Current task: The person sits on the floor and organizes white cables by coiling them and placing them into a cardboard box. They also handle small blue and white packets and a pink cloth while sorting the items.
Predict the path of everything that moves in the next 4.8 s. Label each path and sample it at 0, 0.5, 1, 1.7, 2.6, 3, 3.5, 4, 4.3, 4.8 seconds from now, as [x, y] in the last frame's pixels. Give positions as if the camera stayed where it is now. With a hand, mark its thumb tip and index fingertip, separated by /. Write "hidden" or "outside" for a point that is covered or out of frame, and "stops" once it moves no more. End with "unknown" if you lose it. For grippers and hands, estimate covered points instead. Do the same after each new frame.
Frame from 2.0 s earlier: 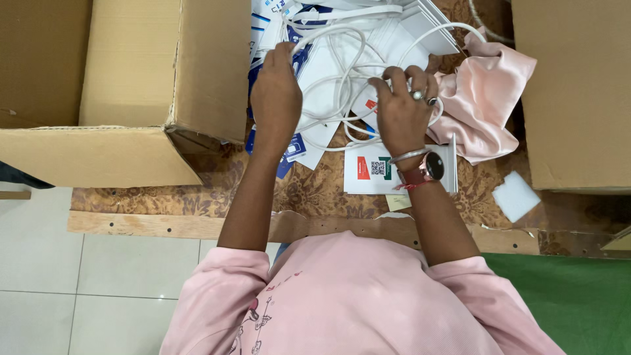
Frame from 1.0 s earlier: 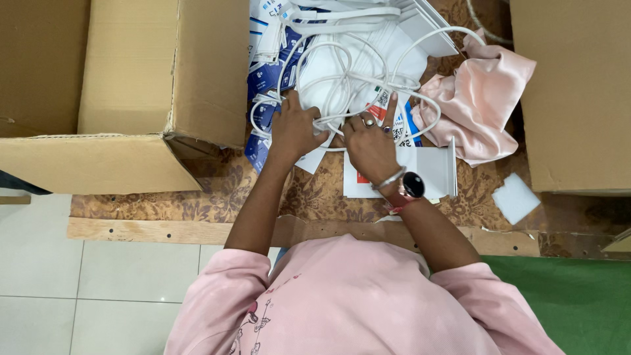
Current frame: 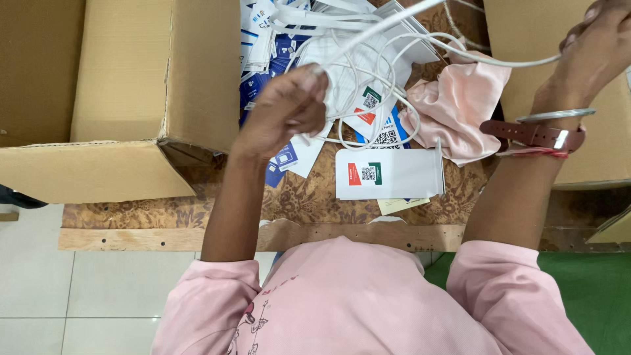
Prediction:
thick white cable: [394, 39] [305, 89] [350, 110] [193, 90] [392, 113] [375, 128] [294, 85] [321, 51] [313, 55] [383, 81]
thin white cable: [375, 79] [375, 79] [375, 79] [375, 79] [375, 79] [375, 79] [375, 79] [450, 52] [409, 66] [386, 52]
left hand: [309, 80]/[324, 104] [281, 55]/outside [316, 130]/[345, 172] outside [374, 119]/[384, 121] [375, 139]/[388, 167] [194, 51]/[222, 72] [222, 73]/[238, 90] [289, 79]/[305, 90] [335, 103]/[336, 114]
right hand: [621, 3]/[596, 19] [375, 150]/[368, 142] [412, 68]/[412, 74] [384, 84]/[388, 100] [461, 51]/[476, 49] [395, 62]/[390, 61] [402, 87]/[400, 99] outside outside [344, 134]/[345, 94]

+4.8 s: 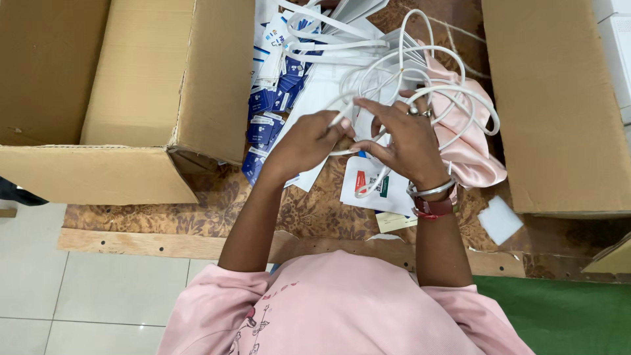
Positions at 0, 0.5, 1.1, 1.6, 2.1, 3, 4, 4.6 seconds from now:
thick white cable: [394, 104] [360, 107] [394, 102] [320, 87] [341, 87] [317, 118] [309, 151] [258, 124]
left hand: [346, 120]/[345, 131] [284, 59]/[303, 40] [366, 134]/[370, 152] [255, 77]/[275, 102] [291, 86]/[307, 113] [342, 118]/[348, 117] [246, 112]/[258, 136] [244, 89]/[263, 88]
right hand: [353, 151]/[357, 113] [365, 150]/[367, 142] [369, 117]/[376, 108] [350, 135]/[350, 131] [358, 110]/[395, 60] [321, 182]/[330, 170] [354, 125]/[348, 130] [359, 170]/[360, 162]

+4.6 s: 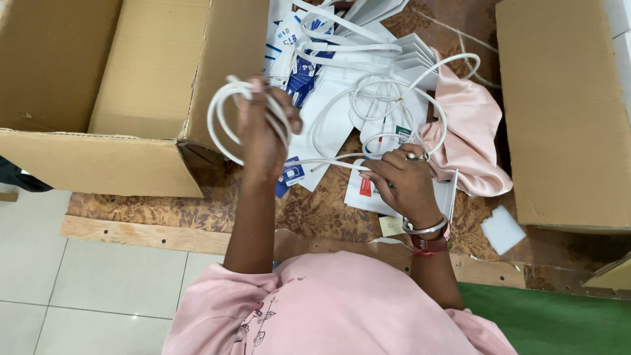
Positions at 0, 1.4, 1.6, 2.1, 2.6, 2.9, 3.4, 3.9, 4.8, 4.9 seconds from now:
thick white cable: [266, 123] [296, 110] [315, 134] [318, 97] [289, 77] [277, 87] [319, 73] [267, 56] [323, 72] [301, 60]
thin white cable: [389, 99] [389, 99] [392, 127] [387, 100] [423, 98] [414, 109] [429, 114] stops
left hand: [254, 87]/[273, 87] [312, 130]/[322, 141] [324, 161]/[329, 174] [282, 104]/[307, 113] [186, 89]/[216, 87] [239, 90]/[266, 88] [314, 73]/[346, 70] outside/[260, 14] [326, 42]/[349, 45] [301, 25]/[328, 23]
right hand: [365, 174]/[367, 166] [403, 124]/[399, 129] [508, 66]/[484, 72] [416, 117]/[423, 86] [505, 82]/[502, 83] [449, 100]/[446, 96] [398, 138]/[434, 105] [437, 124]/[435, 108] [328, 212]/[331, 196] [325, 199]/[325, 187]

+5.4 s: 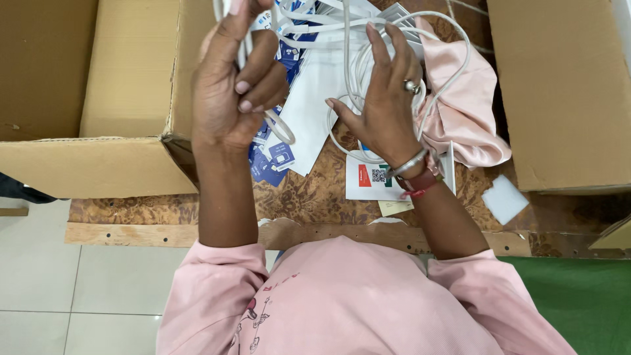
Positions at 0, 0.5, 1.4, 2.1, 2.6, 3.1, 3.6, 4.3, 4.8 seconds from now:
thick white cable: [266, 69] [212, 68] [342, 140] [323, 90] [293, 73] [311, 106] [320, 109] [304, 96] [255, 58]
thin white cable: [394, 89] [394, 89] [394, 89] [404, 84] [412, 97] [407, 86] [409, 93] [432, 110] [400, 137]
left hand: [229, 5]/[271, 10] [115, 10]/outside [373, 131]/[374, 148] [258, 75]/[284, 86] [224, 39]/[252, 46] [325, 90]/[327, 83] [357, 104]/[344, 87] [307, 97]/[300, 101] [177, 21]/[206, 23]
right hand: [331, 101]/[376, 35] [369, 129]/[371, 119] [370, 129]/[376, 101] [401, 79]/[398, 81] [375, 121]/[367, 112] [358, 102]/[360, 89] [361, 100]/[353, 95] [449, 42]/[438, 46] [452, 48]/[436, 66]

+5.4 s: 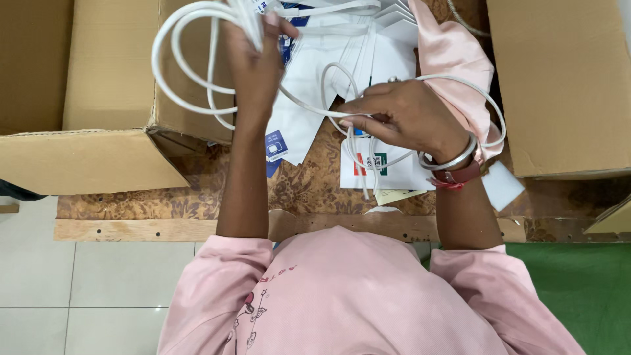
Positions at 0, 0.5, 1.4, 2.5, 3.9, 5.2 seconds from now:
thick white cable: [222, 54] [325, 81] [197, 67] [349, 149] [308, 88] outside
left hand: [270, 17]/outside [335, 66]/[360, 96] [140, 16]/[161, 17] [349, 175]/[358, 165] [289, 75]/[293, 73] outside
right hand: [349, 125]/[346, 114] [359, 71]/[385, 55] [362, 89]/[354, 80] [369, 176]/[343, 123] [350, 69]/[326, 68] outside

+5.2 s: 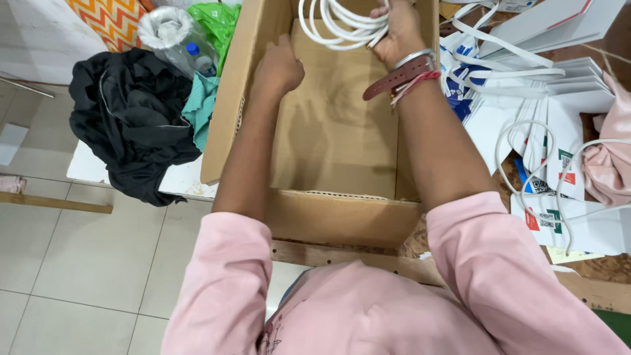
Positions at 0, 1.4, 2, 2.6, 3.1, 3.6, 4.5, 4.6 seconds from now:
thick white cable: [343, 20] [311, 29] [308, 47] [309, 47] [313, 40] [320, 54] stops
left hand: [296, 65]/[283, 40] [312, 125]/[311, 111] [303, 105]/[301, 88] [316, 45]/[298, 50] [321, 58]/[296, 51] [302, 60]/[296, 56] [292, 62]/[291, 61] [282, 54]/[284, 53]
right hand: outside [326, 24]/outside [325, 30]/[327, 28] [324, 39]/[320, 42] [333, 3]/[330, 13] [317, 58]/[322, 65] [311, 64]/[311, 60] [314, 64]/[315, 59]

